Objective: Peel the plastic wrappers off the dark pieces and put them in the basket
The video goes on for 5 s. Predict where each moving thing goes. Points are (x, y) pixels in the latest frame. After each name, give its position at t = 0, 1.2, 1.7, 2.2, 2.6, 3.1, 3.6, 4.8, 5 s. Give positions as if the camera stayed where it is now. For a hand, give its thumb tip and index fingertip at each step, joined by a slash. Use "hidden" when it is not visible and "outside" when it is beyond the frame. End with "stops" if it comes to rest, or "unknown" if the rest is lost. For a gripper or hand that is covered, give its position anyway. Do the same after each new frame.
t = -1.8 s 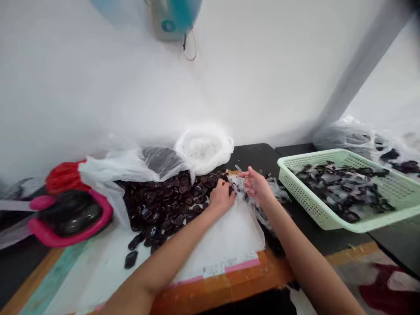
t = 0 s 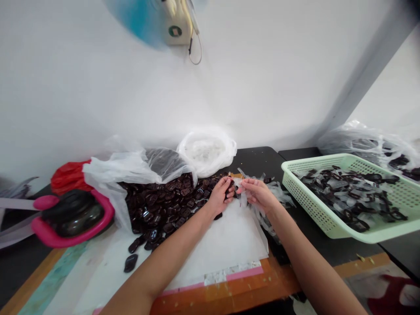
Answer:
left hand: (232, 180)/(234, 181) (235, 182)/(233, 188) (234, 182)/(233, 189) (235, 183)/(231, 188) (234, 184)/(233, 186) (233, 188)/(233, 190) (234, 187)/(235, 186) (233, 183)/(231, 185) (234, 181)/(233, 182)
right hand: (243, 182)/(242, 186) (237, 186)/(242, 195) (238, 186)/(241, 194) (239, 185)/(239, 187) (241, 182)/(238, 183) (238, 189)/(233, 183) (240, 187)/(238, 182) (237, 186)/(238, 188) (239, 184)/(239, 186)

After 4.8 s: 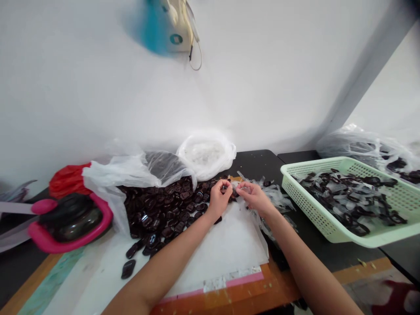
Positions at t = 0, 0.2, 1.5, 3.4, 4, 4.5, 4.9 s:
small dark plastic piece with clear wrapper: hidden hidden hidden hidden (239, 202) (232, 195) (229, 193)
right hand: (237, 190)/(237, 191) (239, 187)/(239, 190) (241, 185)/(241, 191) (285, 167)/(303, 162) (276, 175)/(262, 179) (282, 170)/(272, 178) (255, 176)/(251, 180)

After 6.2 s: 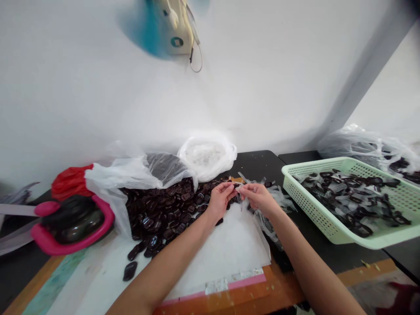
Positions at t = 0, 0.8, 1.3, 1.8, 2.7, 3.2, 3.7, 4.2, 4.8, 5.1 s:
left hand: (234, 187)/(233, 185) (239, 191)/(240, 184) (241, 193)/(242, 185) (240, 192)/(240, 186) (238, 191)/(240, 190) (236, 192)/(238, 193) (238, 194)/(238, 195) (238, 193)/(237, 195) (239, 193)/(238, 196) (235, 188)/(236, 190)
right hand: (241, 189)/(243, 196) (245, 188)/(249, 194) (246, 187)/(247, 193) (245, 189)/(244, 184) (244, 189)/(241, 186) (242, 192)/(236, 190) (240, 190)/(237, 191) (242, 195)/(237, 187) (238, 197)/(240, 192) (238, 192)/(239, 192)

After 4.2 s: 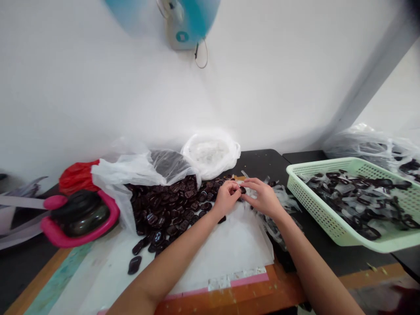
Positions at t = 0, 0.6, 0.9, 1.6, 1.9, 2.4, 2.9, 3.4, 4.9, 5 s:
left hand: (242, 191)/(240, 194) (242, 191)/(242, 195) (239, 186)/(240, 188) (242, 185)/(243, 182) (243, 186)/(249, 181) (241, 185)/(245, 188) (240, 186)/(242, 185) (242, 189)/(243, 183) (237, 182)/(235, 190) (234, 180)/(233, 190)
right hand: (246, 194)/(241, 186) (241, 195)/(244, 191) (242, 190)/(243, 191) (247, 186)/(247, 186) (245, 186)/(246, 185) (248, 184)/(246, 186) (245, 188)/(248, 193) (246, 187)/(248, 191) (242, 192)/(244, 193) (241, 192)/(245, 195)

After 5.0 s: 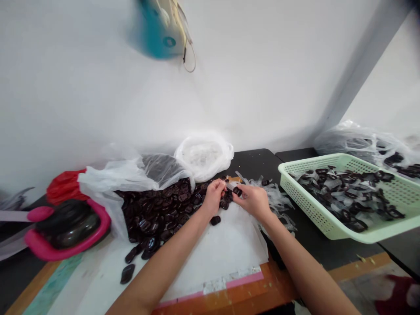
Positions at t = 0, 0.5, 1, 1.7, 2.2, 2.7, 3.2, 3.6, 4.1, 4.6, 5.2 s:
small dark plastic piece with clear wrapper: hidden (231, 194) (230, 189) (233, 194) (232, 185) (233, 186) (233, 188) (237, 187) stops
left hand: (227, 182)/(226, 191) (234, 200)/(232, 198) (236, 192)/(238, 189) (233, 188)/(235, 190) (233, 187)/(236, 190) (235, 189)/(231, 181) (232, 187)/(233, 185) (236, 191)/(235, 190) (237, 192)/(235, 187) (236, 191)/(239, 191) (235, 190)/(236, 190)
right hand: (234, 193)/(238, 196) (280, 166)/(286, 160) (257, 181)/(245, 173) (238, 185)/(232, 187) (238, 185)/(233, 183) (242, 182)/(241, 180) (237, 189)/(235, 197) (242, 190)/(242, 197) (242, 189)/(242, 195) (241, 193)/(245, 196) (239, 192)/(239, 196)

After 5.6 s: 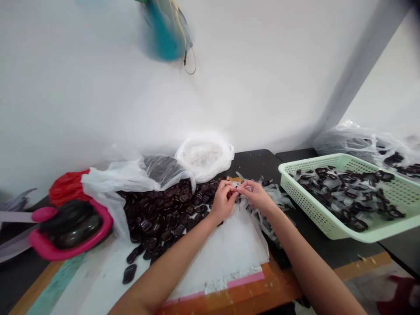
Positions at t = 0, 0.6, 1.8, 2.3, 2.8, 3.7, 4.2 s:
left hand: (238, 192)/(239, 194) (230, 184)/(230, 186) (237, 191)/(236, 184) (236, 190)/(236, 184) (233, 186)/(235, 183) stops
right hand: (239, 188)/(243, 192) (236, 191)/(234, 186) (238, 185)/(240, 192) (237, 184)/(238, 189) (237, 185)/(237, 189) (239, 187)/(242, 192) (237, 187)/(237, 189)

